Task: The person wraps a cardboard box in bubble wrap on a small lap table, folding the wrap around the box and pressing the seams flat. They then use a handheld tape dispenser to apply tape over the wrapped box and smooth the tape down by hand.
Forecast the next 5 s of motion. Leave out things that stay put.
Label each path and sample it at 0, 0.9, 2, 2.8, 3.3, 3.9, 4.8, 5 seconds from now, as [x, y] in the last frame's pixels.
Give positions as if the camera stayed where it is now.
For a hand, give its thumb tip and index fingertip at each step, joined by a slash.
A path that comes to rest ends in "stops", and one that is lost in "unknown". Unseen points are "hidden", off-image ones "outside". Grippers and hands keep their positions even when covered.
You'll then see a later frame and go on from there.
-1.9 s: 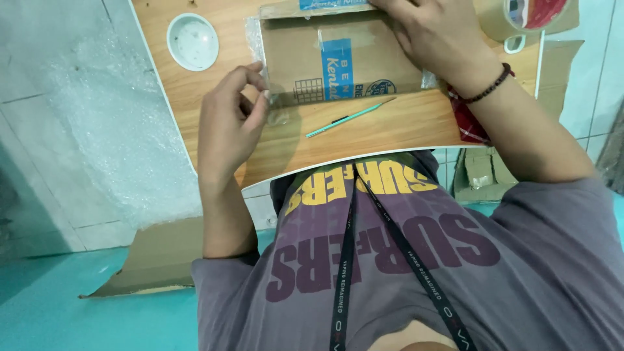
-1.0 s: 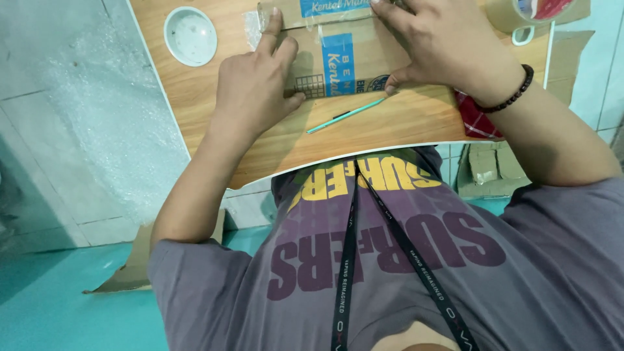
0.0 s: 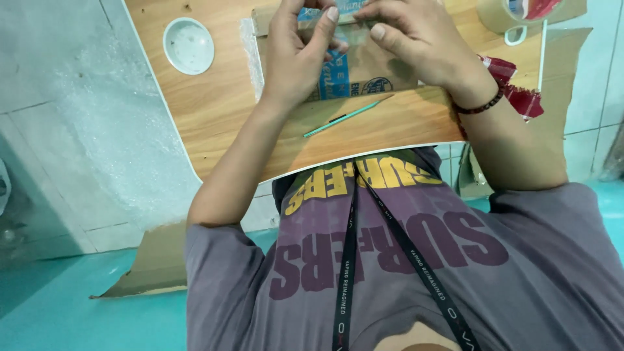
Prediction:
cardboard package with blue label and bubble wrap: [337, 52] [338, 51] [339, 50] [337, 49] [339, 58] [342, 54] [350, 57] [347, 60]
left hand: [334, 16]/outside [321, 14]/[316, 6] [326, 15]/[310, 17] [321, 17]/[305, 7] [306, 2]/[309, 7] [320, 20]/outside [334, 93]/[293, 10] [328, 96]/[295, 22]
right hand: [372, 34]/[361, 18] [366, 1]/[374, 24] [359, 4]/[375, 16] [365, 57]/outside [368, 23]/[361, 5] outside [390, 32]/[384, 2] [394, 55]/[384, 10]

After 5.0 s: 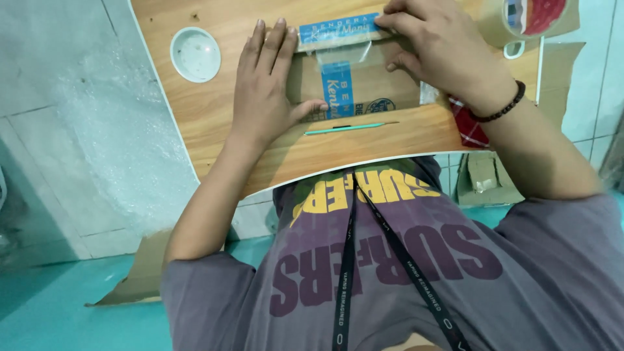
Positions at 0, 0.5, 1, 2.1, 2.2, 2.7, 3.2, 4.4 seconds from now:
cardboard package with blue label and bubble wrap: [344, 69] [343, 72] [342, 74] [341, 79] [344, 77] [339, 75] [336, 72] [333, 47]
right hand: [390, 65]/[380, 22] [391, 58]/[382, 21] [381, 59]/[361, 31] [383, 108]/[366, 37] [385, 108]/[368, 38] [376, 102]/[368, 25] [380, 97]/[361, 4] [366, 87]/outside

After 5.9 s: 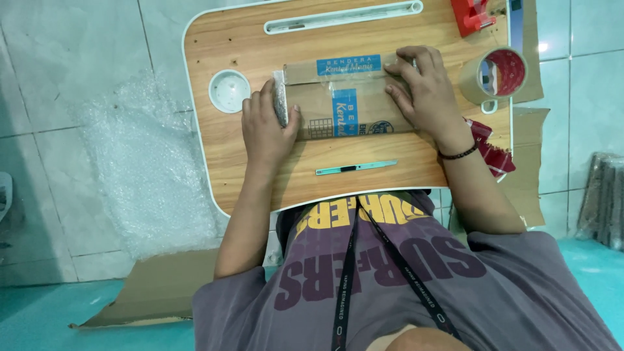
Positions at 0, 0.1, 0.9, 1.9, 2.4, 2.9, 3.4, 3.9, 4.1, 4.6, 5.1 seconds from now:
cardboard package with blue label and bubble wrap: [348, 97] [347, 96] [349, 98] [347, 74] [355, 70] [362, 84] [337, 94] [330, 84] [332, 84] [338, 66] [323, 59]
teal utility knife: [356, 167] [356, 167] [356, 167] [356, 167] [356, 167] [356, 167] [356, 167] [356, 167] [356, 167] [356, 167] [342, 169]
left hand: [294, 108]/[270, 81] [294, 108]/[270, 81] [295, 110]/[272, 83] [346, 72]/[315, 22] [324, 64]/[331, 36] [306, 81]/[318, 57] [294, 95]/[306, 83] [295, 111]/[288, 78] [327, 116]/[299, 82] [321, 100]/[291, 67] [304, 92]/[285, 66]
right hand: [386, 84]/[389, 68] [385, 84]/[388, 67] [379, 79]/[388, 53] [391, 68]/[394, 43] [396, 66]/[400, 39] [402, 98]/[402, 68] [454, 106]/[459, 94] [397, 111]/[404, 104] [380, 121]/[384, 100] [375, 128]/[380, 110] [337, 184]/[335, 165]

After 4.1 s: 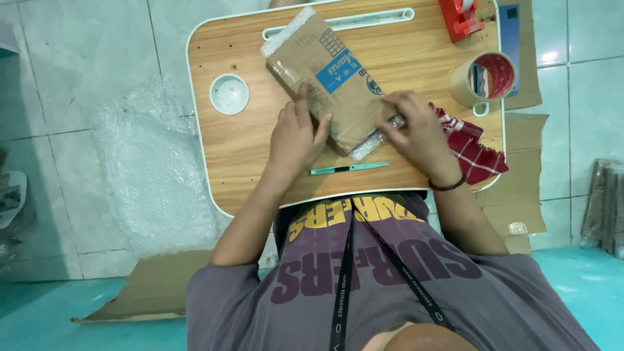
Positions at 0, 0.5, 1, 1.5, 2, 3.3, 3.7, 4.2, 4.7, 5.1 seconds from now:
cardboard package with blue label and bubble wrap: [333, 85] [340, 67] [325, 60] [329, 65] [334, 79] [331, 129] stops
teal utility knife: [350, 168] [350, 168] [342, 169] [385, 144] [411, 108] [424, 60] stops
left hand: [327, 116]/[302, 82] [322, 100]/[294, 68] [306, 92]/[288, 66] [303, 91]/[290, 66] [307, 96]/[294, 65] [307, 102]/[320, 88] [322, 96]/[324, 80] [324, 96]/[324, 77] [319, 89]/[318, 77] [319, 91]/[319, 77]
right hand: [380, 122]/[384, 101] [375, 128]/[380, 111] [336, 184]/[335, 164] [378, 145]/[379, 135] [401, 97]/[412, 89] [377, 98]/[376, 77] [371, 95]/[365, 89] [373, 92]/[367, 81] [374, 94]/[382, 65] [371, 94]/[375, 72]

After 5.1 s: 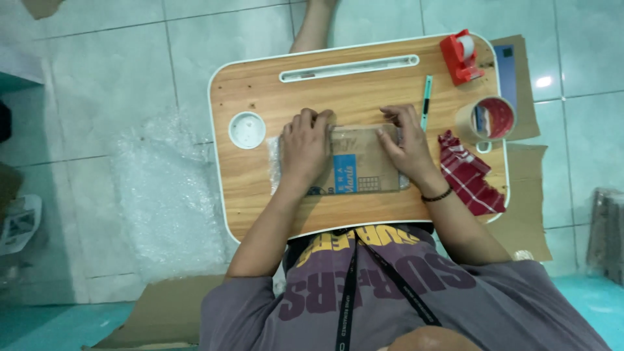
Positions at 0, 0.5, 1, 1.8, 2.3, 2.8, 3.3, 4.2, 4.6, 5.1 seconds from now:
cardboard package with blue label and bubble wrap: [339, 160] [339, 157] [340, 157] [342, 166] [347, 166] [346, 172] [350, 172] [349, 173] [351, 171] [353, 170]
left hand: [329, 126]/[330, 114] [328, 120]/[329, 112] [327, 119]/[329, 113] [328, 136]/[322, 136] [336, 139]/[329, 138] [341, 138]/[338, 141] [331, 144]/[327, 143] [342, 143]/[333, 141] [349, 140]/[340, 142] [321, 142]/[318, 144]
right hand: [377, 129]/[381, 109] [377, 127]/[376, 115] [377, 127]/[375, 118] [375, 139]/[375, 136] [374, 134]/[376, 131] [362, 143]/[380, 135] [358, 143]/[363, 140] [355, 137]/[360, 136] [355, 135]/[363, 135] [367, 141]/[360, 130]

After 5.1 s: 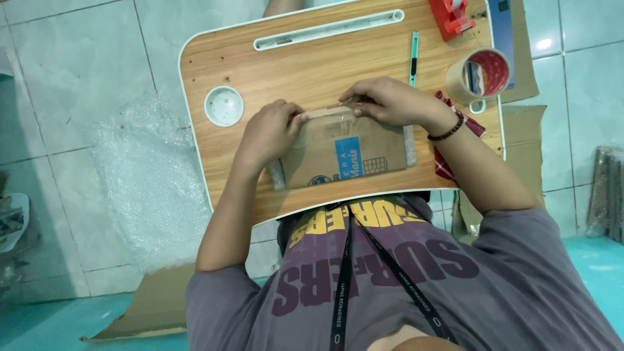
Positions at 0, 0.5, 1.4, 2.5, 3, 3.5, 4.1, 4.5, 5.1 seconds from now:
cardboard package with blue label and bubble wrap: [341, 145] [340, 147] [326, 114] [329, 108] stops
left hand: [304, 117]/[301, 119] [304, 121]/[297, 117] [313, 148]/[271, 122] [339, 112]/[322, 75] [285, 104]/[245, 84] [278, 111]/[273, 90] [279, 109]/[285, 107] stops
right hand: [354, 112]/[346, 100] [356, 117]/[344, 102] [405, 117]/[407, 100] [340, 110]/[343, 69] [345, 105]/[355, 62] [347, 107]/[355, 64] [347, 110]/[354, 68] [346, 109]/[354, 67] [345, 116]/[352, 63]

